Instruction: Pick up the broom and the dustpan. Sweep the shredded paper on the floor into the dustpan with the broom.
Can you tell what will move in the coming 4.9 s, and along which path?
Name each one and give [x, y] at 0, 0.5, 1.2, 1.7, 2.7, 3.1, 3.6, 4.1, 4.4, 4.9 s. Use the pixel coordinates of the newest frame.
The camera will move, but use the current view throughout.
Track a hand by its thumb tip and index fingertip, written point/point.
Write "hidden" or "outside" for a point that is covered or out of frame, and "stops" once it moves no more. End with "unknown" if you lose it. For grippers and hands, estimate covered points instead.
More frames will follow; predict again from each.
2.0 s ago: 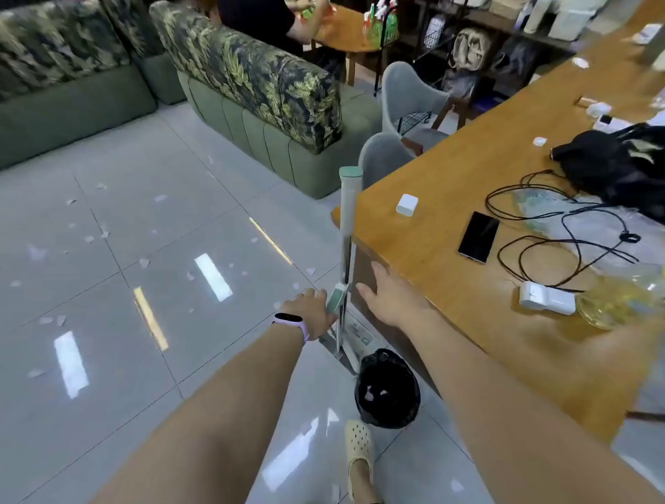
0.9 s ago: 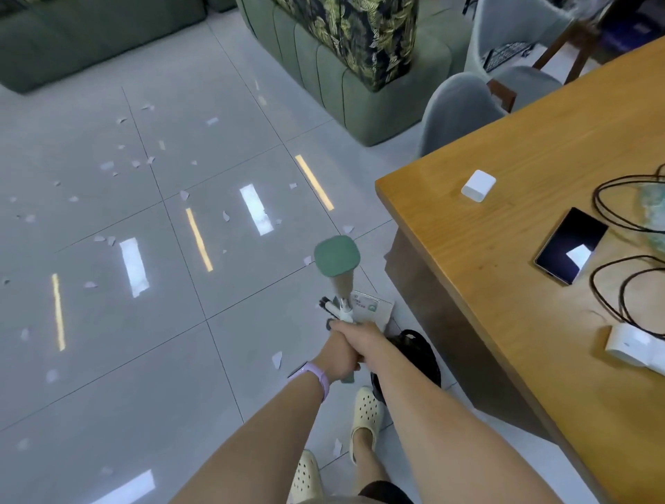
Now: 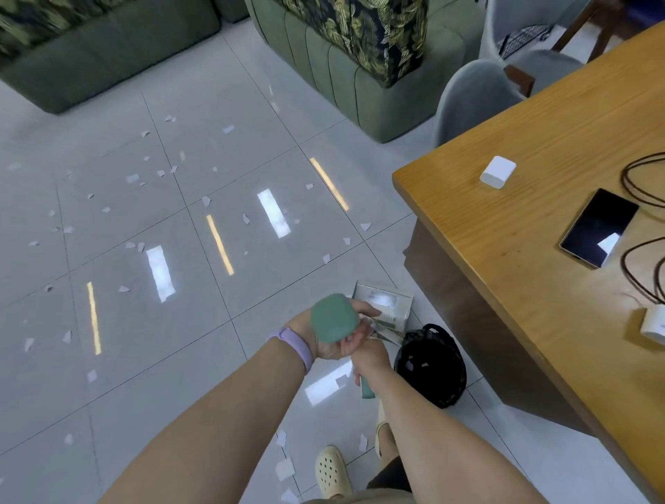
broom with green-capped handle: [351, 320] [351, 294] [253, 251] [187, 231] [268, 168] [263, 167] [219, 195] [169, 227] [129, 258] [171, 252]
long-handled white dustpan: [381, 310] [384, 303] [345, 302] [283, 285] [314, 213] [306, 207] [276, 232] [205, 297] [166, 335] [147, 369]
left hand: [377, 320]/[366, 327] [360, 308]/[355, 301] [270, 254]/[268, 263] [204, 246]/[193, 250] [268, 187]/[260, 188] [259, 186]/[255, 182] unknown
right hand: [359, 353]/[356, 356] [361, 345]/[360, 343] [350, 331]/[349, 330] [296, 297]/[294, 304] [304, 239]/[300, 245] [279, 255]/[273, 259] [228, 275]/[215, 277] [155, 344]/[139, 346] [134, 369]/[121, 370] [92, 407]/[79, 403]

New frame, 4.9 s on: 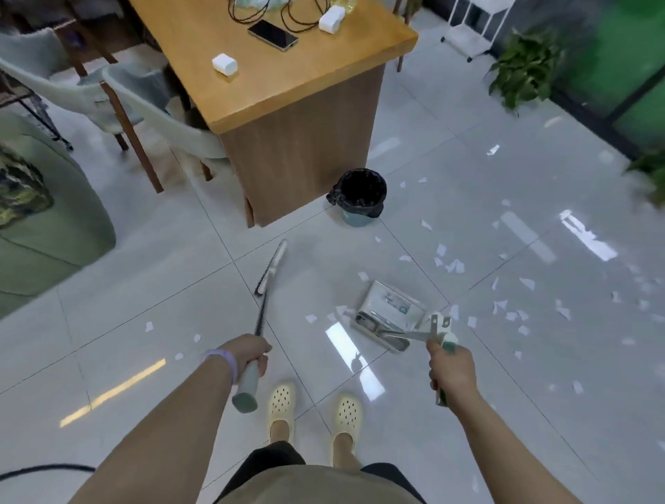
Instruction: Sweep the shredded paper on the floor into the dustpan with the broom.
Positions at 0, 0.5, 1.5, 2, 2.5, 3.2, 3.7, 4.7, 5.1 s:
broom with green-capped handle: [260, 322] [362, 350] [369, 278] [464, 312] [458, 245] [449, 242] [451, 205] [455, 134] [450, 121]
long-handled white dustpan: [388, 316] [450, 332] [472, 353] [513, 366] [514, 351] [504, 326] [523, 366] [505, 252] [492, 232]
shredded white paper scraps: [499, 301] [499, 301] [499, 301] [499, 301] [499, 301] [576, 264] [548, 294] [520, 325] [520, 325]
left hand: [266, 354]/[262, 357] [351, 369]/[347, 369] [357, 294]/[357, 297] [446, 328]/[446, 324] [442, 252]/[437, 249] [434, 262]/[436, 261] unknown
right hand: [432, 345]/[433, 358] [455, 393]/[461, 404] [492, 412]/[492, 425] [502, 422]/[509, 429] [520, 408]/[519, 413] [519, 408]/[515, 410] [491, 431]/[492, 438] [512, 307]/[512, 311] [492, 290]/[494, 288]

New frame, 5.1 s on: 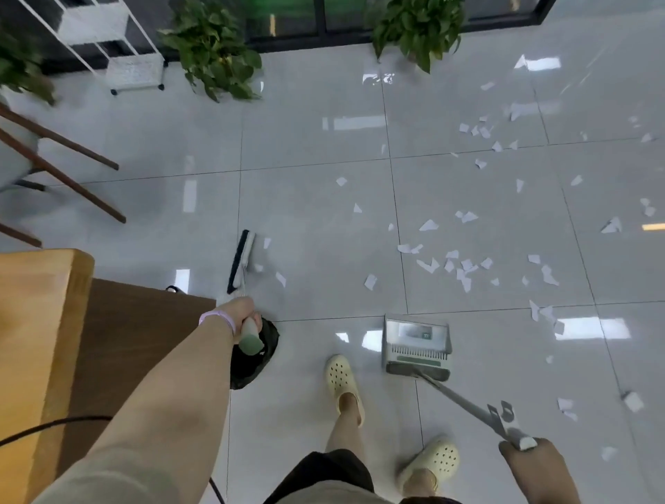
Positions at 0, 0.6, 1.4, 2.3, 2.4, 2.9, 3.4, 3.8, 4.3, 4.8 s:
broom with green-capped handle: [245, 291] [382, 294] [386, 275] [561, 338] [541, 333] [328, 333] [411, 377] [507, 365] [362, 230] [322, 169]
long-handled white dustpan: [417, 348] [442, 346] [500, 376] [531, 386] [529, 387] [501, 399] [494, 400] [514, 408] [506, 324] [434, 216]
shredded white paper scraps: [459, 267] [459, 267] [459, 267] outside outside [552, 320] stops
left hand: [252, 318]/[250, 315] [386, 328]/[389, 327] [379, 292]/[376, 305] [536, 350]/[529, 360] [517, 341]/[512, 355] [325, 355]/[324, 362] [410, 390]/[412, 408] [488, 393]/[482, 398] [358, 261]/[355, 270] [323, 185]/[320, 189]
right hand: [506, 457]/[513, 473] [510, 435]/[513, 444] [506, 433]/[503, 436] [506, 431]/[504, 437] [504, 431]/[502, 434] [508, 445]/[512, 442] [510, 464]/[515, 474] [520, 462]/[516, 466] [519, 359]/[526, 372] [468, 263]/[471, 274]

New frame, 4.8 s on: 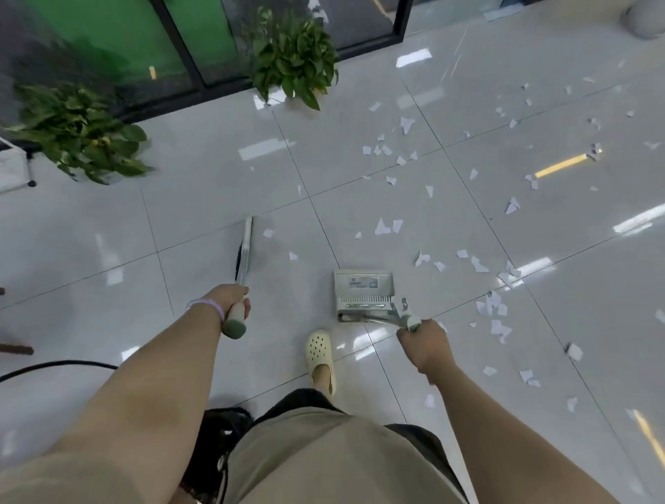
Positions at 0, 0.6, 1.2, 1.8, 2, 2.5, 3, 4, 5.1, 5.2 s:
broom with green-capped handle: [241, 276] [299, 265] [442, 254] [448, 185] [367, 142] [211, 119] [286, 111] [527, 148] [386, 22] [392, 21]
long-handled white dustpan: [365, 296] [368, 277] [432, 283] [456, 260] [434, 221] [358, 160] [353, 151] [468, 172] [473, 84] [468, 82]
shredded white paper scraps: [494, 304] [494, 304] [545, 274] [490, 296] [490, 296] [490, 296] [490, 296] [567, 200] [541, 141] [541, 141]
left hand: [247, 293]/[246, 296] [307, 304]/[312, 305] [425, 289]/[424, 277] [436, 207]/[433, 199] [361, 171]/[358, 162] [212, 132]/[215, 128] [290, 140]/[293, 137] [506, 169]/[513, 158] [377, 34]/[379, 26] [382, 34]/[384, 27]
right hand: [408, 336]/[414, 347] [403, 321]/[406, 329] [426, 327]/[434, 330] [467, 286]/[477, 291] [447, 246]/[446, 248] [388, 188]/[390, 192] [380, 181]/[381, 185] [454, 187]/[462, 187] [483, 113]/[483, 113] [475, 111]/[480, 110]

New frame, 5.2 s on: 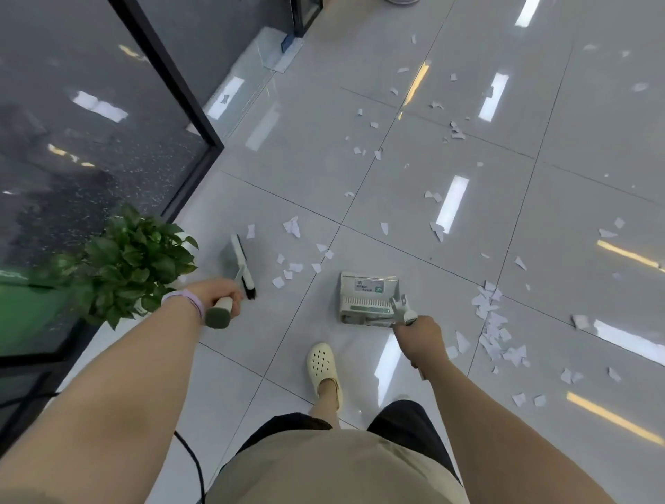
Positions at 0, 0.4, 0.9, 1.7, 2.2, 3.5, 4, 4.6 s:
broom with green-capped handle: [234, 283] [305, 257] [390, 233] [361, 209] [402, 256] [241, 199] [319, 168] [363, 132]
long-handled white dustpan: [369, 299] [373, 284] [402, 269] [419, 273] [465, 272] [371, 197] [364, 175] [401, 175]
shredded white paper scraps: [494, 330] [493, 311] [520, 290] [487, 314] stops
left hand: [234, 304]/[232, 301] [322, 284]/[326, 278] [387, 262]/[386, 256] [354, 236]/[349, 233] [403, 287]/[409, 282] [246, 220]/[242, 214] [314, 194]/[313, 188] [350, 153]/[347, 146]
right hand: [403, 330]/[411, 338] [402, 331]/[409, 335] [401, 319]/[408, 323] [422, 298]/[420, 307] [490, 306]/[500, 310] [406, 224]/[407, 228] [401, 212]/[403, 216] [415, 216]/[418, 221]

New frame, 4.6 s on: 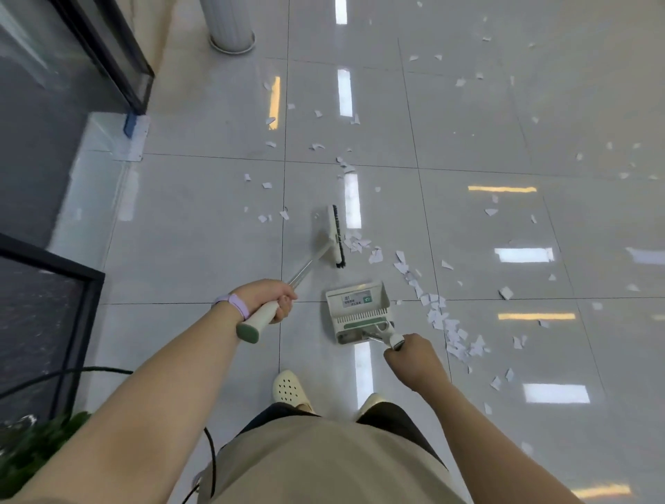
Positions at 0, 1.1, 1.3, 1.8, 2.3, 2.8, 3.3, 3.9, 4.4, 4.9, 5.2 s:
broom with green-capped handle: [298, 276] [211, 217] [223, 195] [293, 153] [357, 132] [283, 118] [207, 99] [234, 98] [300, 80] [365, 75] [401, 69]
long-handled white dustpan: [359, 313] [348, 220] [347, 209] [336, 186] [341, 186] [329, 186] [293, 165] [305, 107] [357, 92] [385, 95] [379, 96]
shredded white paper scraps: [442, 317] [442, 317] [442, 317] [442, 317] [445, 204] [442, 311] [442, 311] [442, 311] [442, 311] [459, 134] [464, 114]
left hand: [295, 302]/[289, 299] [213, 243]/[216, 239] [224, 217]/[229, 211] [306, 172]/[309, 167] [349, 142]/[342, 135] [278, 132]/[271, 124] [206, 117]/[200, 108] [241, 119]/[237, 112] [302, 102]/[302, 95] [369, 93]/[371, 93] [398, 89]/[400, 75]
right hand: [395, 356]/[400, 363] [365, 239]/[367, 243] [365, 228]/[369, 231] [357, 224]/[360, 227] [358, 223]/[360, 227] [360, 216]/[362, 219] [335, 191]/[341, 189] [338, 139]/[342, 137] [378, 121]/[386, 119] [389, 125]/[394, 122] [389, 120]/[392, 121]

